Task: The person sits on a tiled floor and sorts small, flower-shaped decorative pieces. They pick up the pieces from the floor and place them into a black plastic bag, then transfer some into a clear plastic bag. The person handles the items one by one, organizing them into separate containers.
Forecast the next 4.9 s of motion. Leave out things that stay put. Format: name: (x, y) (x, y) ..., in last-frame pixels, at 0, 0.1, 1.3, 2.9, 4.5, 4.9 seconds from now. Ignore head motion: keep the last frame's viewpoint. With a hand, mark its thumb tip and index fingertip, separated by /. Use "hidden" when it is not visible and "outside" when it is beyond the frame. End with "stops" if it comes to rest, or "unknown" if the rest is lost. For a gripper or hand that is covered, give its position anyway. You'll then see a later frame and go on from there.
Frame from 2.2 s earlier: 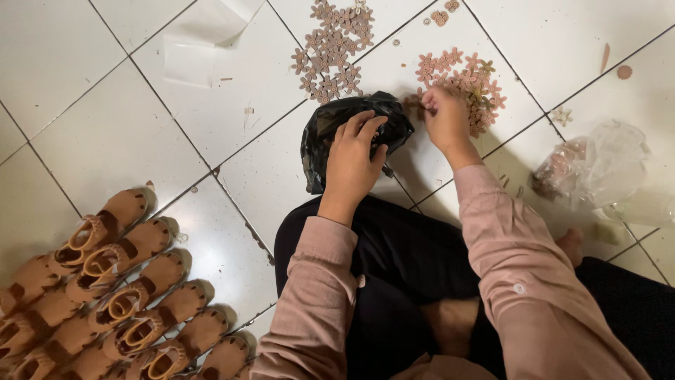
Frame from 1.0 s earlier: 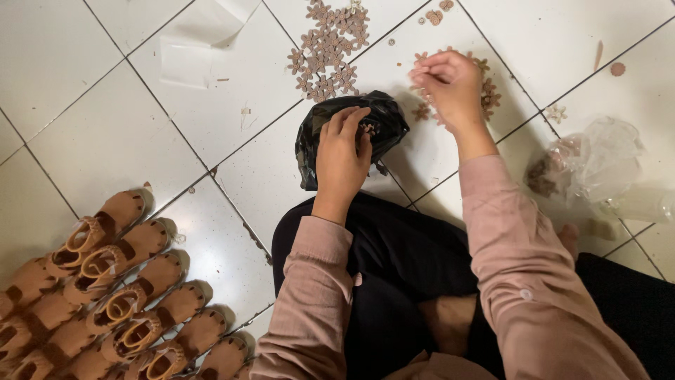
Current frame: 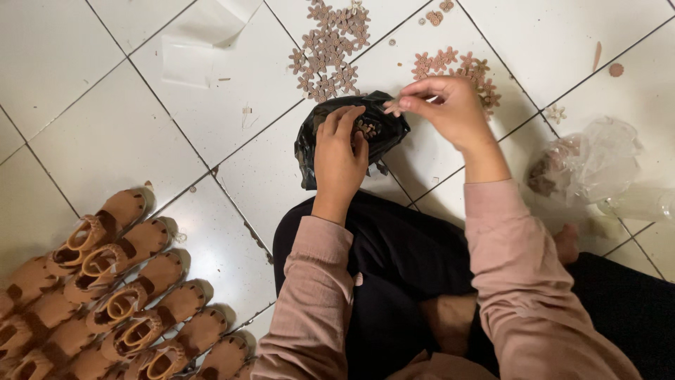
black plastic bag: (351, 135) (351, 134) (345, 126) (338, 129) (354, 130) (354, 130)
pink flower piece: (393, 107) (383, 115) hidden hidden hidden hidden
right hand: (409, 106)/(408, 100) (422, 87)/(418, 85) (419, 77)/(424, 73) (384, 98)/(378, 88) (424, 153)/(430, 136) (424, 157)/(429, 142)

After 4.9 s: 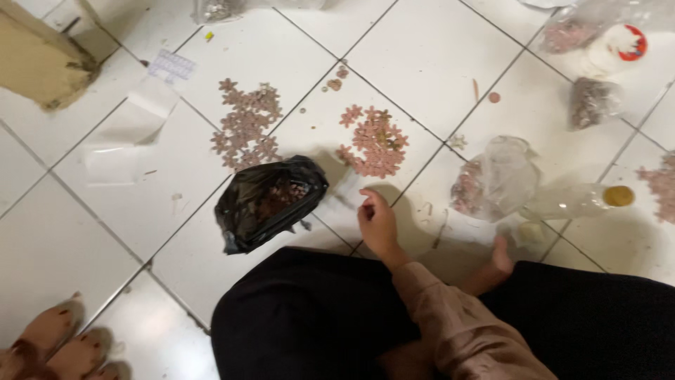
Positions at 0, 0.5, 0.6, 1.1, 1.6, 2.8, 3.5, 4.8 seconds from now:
black plastic bag: (270, 203) (270, 203) (270, 203) (270, 203) (272, 199) (280, 201) (280, 199) (287, 199)
right hand: (361, 208)/(362, 193) (373, 173)/(371, 162) (367, 165)/(364, 155) (348, 157)/(348, 155) (326, 152)/(326, 146) (343, 129)/(344, 119) (366, 132)/(352, 124) (356, 148)/(358, 147)

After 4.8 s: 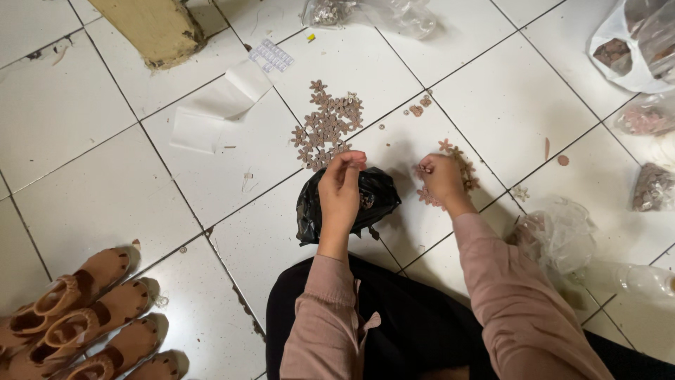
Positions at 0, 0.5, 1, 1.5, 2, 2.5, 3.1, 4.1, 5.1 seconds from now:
black plastic bag: (350, 203) (351, 206) (352, 205) (352, 205) (366, 210) (371, 211) (375, 211) (373, 212) (378, 215)
pink flower piece: hidden hidden hidden hidden hidden hidden hidden (443, 195) (404, 198)
left hand: (355, 164)/(362, 157) (346, 167)/(353, 161) (351, 163)/(357, 156) (329, 188)/(328, 180) (350, 229)/(335, 184) (364, 240)/(338, 187) (371, 242)/(346, 188) (367, 239)/(341, 185) (396, 197)/(400, 186)
right hand: (416, 170)/(418, 170) (422, 159)/(422, 155) (417, 176)/(420, 174) (374, 195)/(377, 186) (386, 221)/(379, 194) (436, 189)/(435, 178) (437, 184)/(439, 180) (441, 197)/(445, 196) (413, 198)/(410, 192)

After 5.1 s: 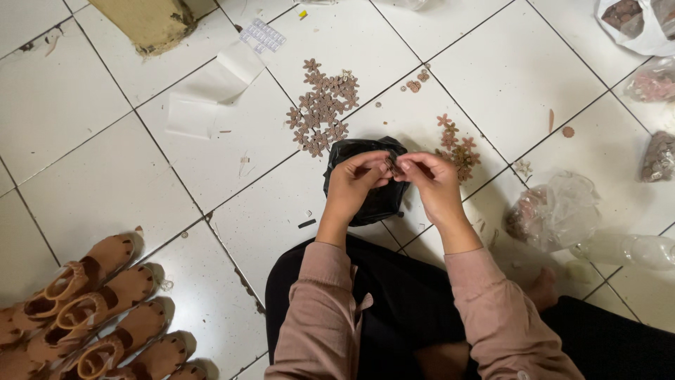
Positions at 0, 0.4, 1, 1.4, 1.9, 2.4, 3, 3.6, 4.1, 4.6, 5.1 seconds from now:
pink flower piece: hidden hidden hidden hidden hidden (432, 169) (400, 163) hidden hidden hidden hidden
pink flower piece: hidden hidden hidden hidden hidden hidden hidden (419, 182) (393, 175) hidden hidden
left hand: (384, 166)/(388, 154) (383, 167)/(385, 159) (362, 163)/(360, 151) (361, 160)/(359, 148) (359, 158)/(358, 147) (360, 159)/(361, 147) stops
right hand: (401, 166)/(398, 161) (405, 169)/(402, 159) (444, 153)/(445, 144) (446, 165)/(448, 152) (424, 166)/(426, 157) (436, 166)/(437, 163) (418, 163)/(410, 155) (421, 188)/(422, 179) (425, 165)/(429, 146) (439, 190)/(433, 183) (442, 199)/(443, 193)

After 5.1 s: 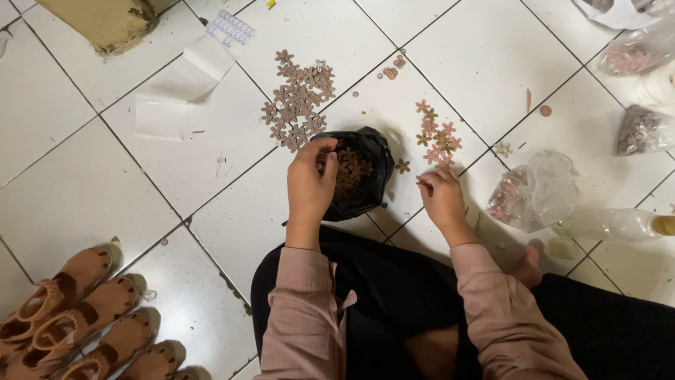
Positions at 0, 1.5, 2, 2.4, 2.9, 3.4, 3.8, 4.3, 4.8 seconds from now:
olive-brown flower piece: (422, 138) (422, 138) (422, 138) (422, 138) (422, 138) (422, 138) (420, 150) (388, 164) hidden
right hand: (422, 185)/(421, 179) (445, 165)/(453, 157) (446, 167)/(447, 156) (430, 159)/(436, 150) (423, 162)/(427, 156) (405, 170)/(409, 162) (412, 163)/(411, 159) (408, 159)/(407, 146) (418, 153)/(425, 149)

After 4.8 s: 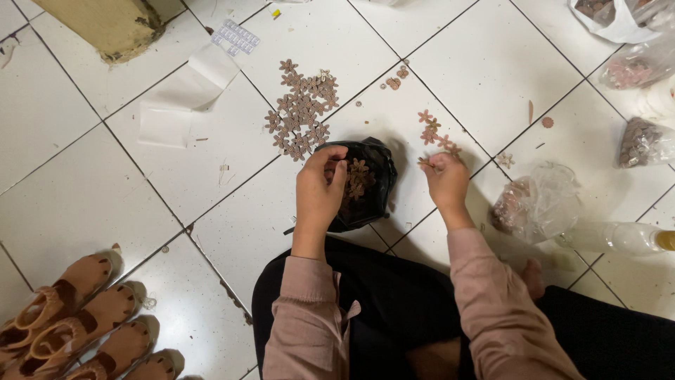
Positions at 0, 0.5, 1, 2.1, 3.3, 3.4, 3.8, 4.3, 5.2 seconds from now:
black plastic bag: (352, 184) (352, 184) (353, 185) (355, 184) (356, 185) (356, 185) (360, 185) (358, 187) (414, 188)
pink flower piece: (425, 163) (404, 188) (404, 188) (404, 188) (410, 183) (416, 166) hidden hidden hidden
pink flower piece: (444, 141) (444, 141) (426, 173) hidden hidden hidden hidden hidden hidden
olive-brown flower piece: (433, 126) (433, 126) (433, 126) (433, 126) (433, 126) (433, 126) (416, 143) (391, 168) hidden
left hand: (342, 162)/(343, 150) (340, 162)/(341, 149) (341, 162)/(342, 150) (343, 161)/(344, 148) (344, 162)/(344, 149) (344, 162)/(345, 149) (343, 161)/(343, 148) (344, 192)/(330, 172) (354, 192)/(364, 159)
right hand: (419, 163)/(426, 159) (450, 156)/(453, 148) (430, 173)/(433, 170) (428, 137)/(430, 132) (408, 184)/(411, 178) (418, 168)/(420, 164) (430, 138)/(416, 128) (399, 172)/(398, 166) (462, 162)/(472, 145)

